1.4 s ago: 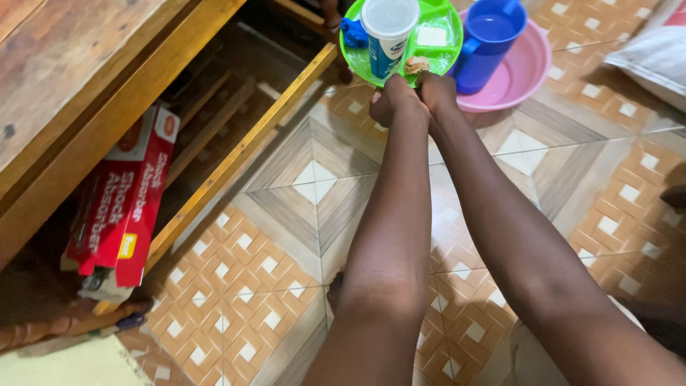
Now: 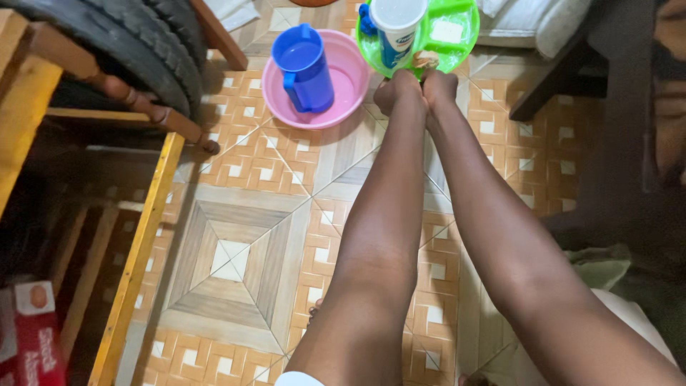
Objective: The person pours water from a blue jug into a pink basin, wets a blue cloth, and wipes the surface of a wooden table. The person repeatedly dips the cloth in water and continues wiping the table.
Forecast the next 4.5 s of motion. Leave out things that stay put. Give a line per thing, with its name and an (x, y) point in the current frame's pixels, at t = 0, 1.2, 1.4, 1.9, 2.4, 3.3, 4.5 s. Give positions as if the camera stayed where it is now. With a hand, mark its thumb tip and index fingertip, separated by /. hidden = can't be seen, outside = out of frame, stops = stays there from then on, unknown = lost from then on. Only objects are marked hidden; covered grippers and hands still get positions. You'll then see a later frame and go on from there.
green divided plate: (418, 30) (430, 85) (427, 81) (423, 109) stops
white and blue plastic cup: (397, 24) (411, 76) (413, 80) (410, 101) stops
blue cloth: (367, 19) (391, 77) (391, 71) (392, 94) stops
pale soap bar: (448, 32) (451, 88) (445, 86) (425, 105) stops
tan scrubbing rag: (426, 60) (434, 108) (431, 108) hidden hidden hidden hidden
left hand: (405, 74)/(402, 78) (416, 111)/(419, 118) (413, 109)/(414, 118) (399, 95)/(403, 105) (344, 55)/(353, 63) (285, 49)/(285, 48) (304, 63)/(293, 84)
right hand: (424, 75)/(420, 76) (432, 122)/(430, 121) (434, 123)/(430, 122) (422, 100)/(426, 99) (367, 60)/(366, 65) (304, 60)/(309, 73) (317, 69)/(311, 82)

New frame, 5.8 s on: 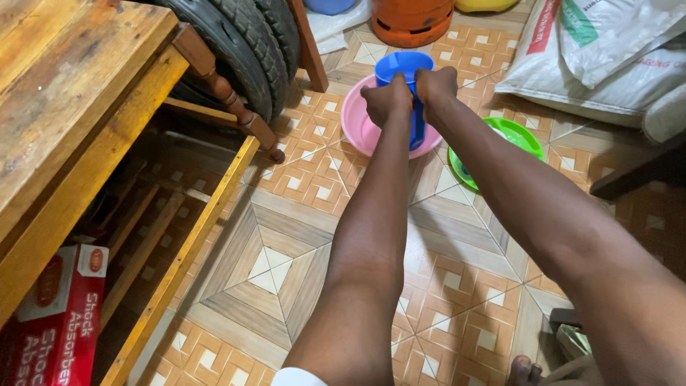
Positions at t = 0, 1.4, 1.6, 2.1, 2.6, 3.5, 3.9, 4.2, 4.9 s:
blue plastic jug: (405, 91) (447, 57) (453, 53) (461, 65) (459, 71) (461, 75) (465, 75) stops
left hand: (400, 77)/(367, 92) (436, 55)/(440, 70) (443, 55)/(447, 65) (445, 72)/(450, 79) (438, 83)/(444, 85) (434, 89)/(439, 89) stops
right hand: (417, 74)/(423, 83) (466, 30)/(469, 9) (472, 27)/(475, 6) (475, 37)/(472, 21) (468, 46)/(460, 29) (454, 50)/(455, 34) (453, 51)/(457, 36) (454, 52)/(457, 38) (448, 54)/(450, 38)

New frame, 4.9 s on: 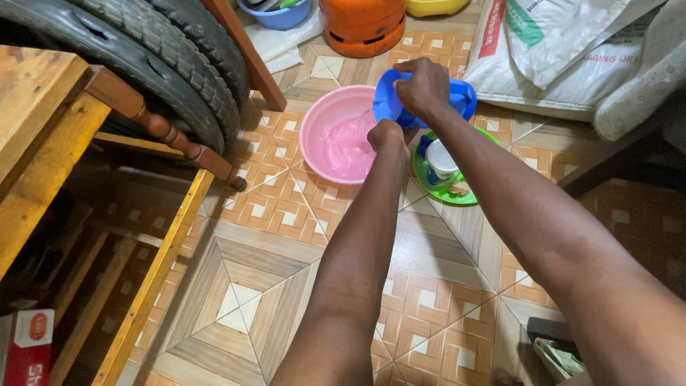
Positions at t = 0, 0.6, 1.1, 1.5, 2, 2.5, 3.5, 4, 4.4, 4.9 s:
blue plastic jug: (422, 99) (424, 98) (425, 96) (427, 94) (424, 93) (417, 81) (423, 70) (429, 66) (427, 70) (432, 77)
left hand: (390, 118)/(398, 120) (390, 122)/(397, 116) (390, 118)/(397, 115) (390, 119)/(396, 115) (387, 110)/(394, 115) (390, 82)/(398, 97) (427, 91)/(406, 77) (434, 92)/(409, 76) (434, 90)/(426, 81) (434, 89)/(431, 84)
right hand: (396, 84)/(396, 67) (392, 84)/(391, 68) (395, 81)/(393, 65) (394, 81)/(392, 66) (393, 76)/(393, 62) (417, 52)/(423, 33) (439, 62)/(449, 47) (444, 68)/(455, 50) (445, 80)/(456, 67) (452, 82)/(450, 81)

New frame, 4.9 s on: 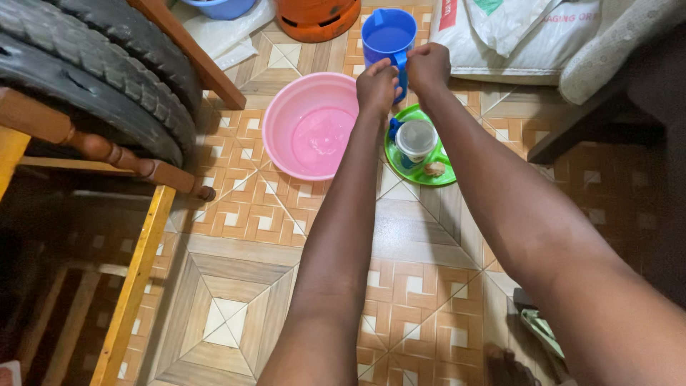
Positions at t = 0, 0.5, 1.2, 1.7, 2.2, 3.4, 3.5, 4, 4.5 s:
white and blue plastic cup: (415, 142) (415, 142) (415, 142) (432, 127) (444, 94) (467, 82) (465, 85) (463, 95) (463, 95)
left hand: (395, 69)/(390, 62) (449, 74)/(457, 70) (451, 99)/(441, 106) (435, 101)/(408, 97) (430, 105)/(429, 81) (452, 95)/(452, 89) (449, 97)/(446, 92) (447, 121)/(447, 123) (446, 130)/(449, 137)
right hand: (413, 59)/(410, 58) (464, 68)/(466, 66) (452, 97)/(450, 100) (433, 102)/(437, 106) (453, 83)/(463, 73) (479, 82)/(474, 83) (478, 91)/(474, 92) (465, 119)/(469, 119) (454, 139)/(470, 126)

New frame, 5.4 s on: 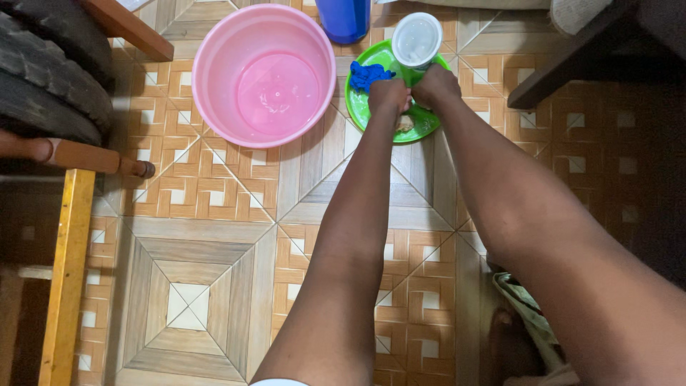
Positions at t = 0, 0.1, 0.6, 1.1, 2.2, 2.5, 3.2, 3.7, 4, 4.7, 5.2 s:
blue cloth: (368, 75) (368, 75) (368, 75) (368, 75) (368, 75) (368, 75) (368, 75) (363, 76) (357, 63) (363, 48) (327, 42)
pale soap bar: hidden hidden (425, 110) (411, 113) (401, 86) hidden hidden hidden hidden hidden hidden
left hand: (402, 83)/(408, 87) (397, 84)/(403, 86) (392, 100)/(386, 100) (385, 83)/(385, 86) (374, 69)/(376, 81) (387, 84)/(376, 91) (381, 88)/(381, 98) (368, 78)/(360, 88) (357, 73)/(361, 76) (360, 31)/(364, 39) (322, 7)/(326, 15)
right hand: (410, 91)/(432, 79) (414, 84)/(426, 76) (413, 112)/(414, 117) (394, 118)/(392, 116) (381, 78)/(386, 75) (384, 74)/(391, 66) (394, 84)/(395, 65) (378, 64)/(392, 52) (364, 80)/(359, 75) (374, 16)/(367, 21) (348, 29)/(334, 19)

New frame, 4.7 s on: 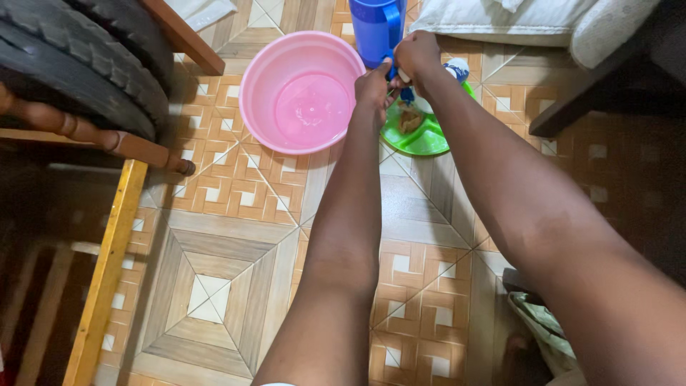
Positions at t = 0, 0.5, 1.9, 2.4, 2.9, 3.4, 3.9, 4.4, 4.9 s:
blue cloth: (397, 77) (367, 59) (299, 138) (300, 153) (294, 148) (296, 140) (299, 130) (302, 118) (298, 137)
left hand: (388, 60)/(391, 67) (356, 39)/(360, 45) (301, 147)/(306, 153) (292, 168)/(297, 170) (305, 147)/(315, 154) (274, 120)/(295, 115) (273, 126)/(290, 127) (299, 120)/(317, 118) (298, 130)/(314, 131)
right hand: (402, 47)/(396, 51) (379, 58)/(366, 49) (308, 156)/(309, 144) (314, 148)/(310, 139) (294, 167)/(299, 157) (260, 130)/(273, 135) (260, 146)/(261, 135) (290, 118)/(293, 118) (304, 120)/(294, 112)

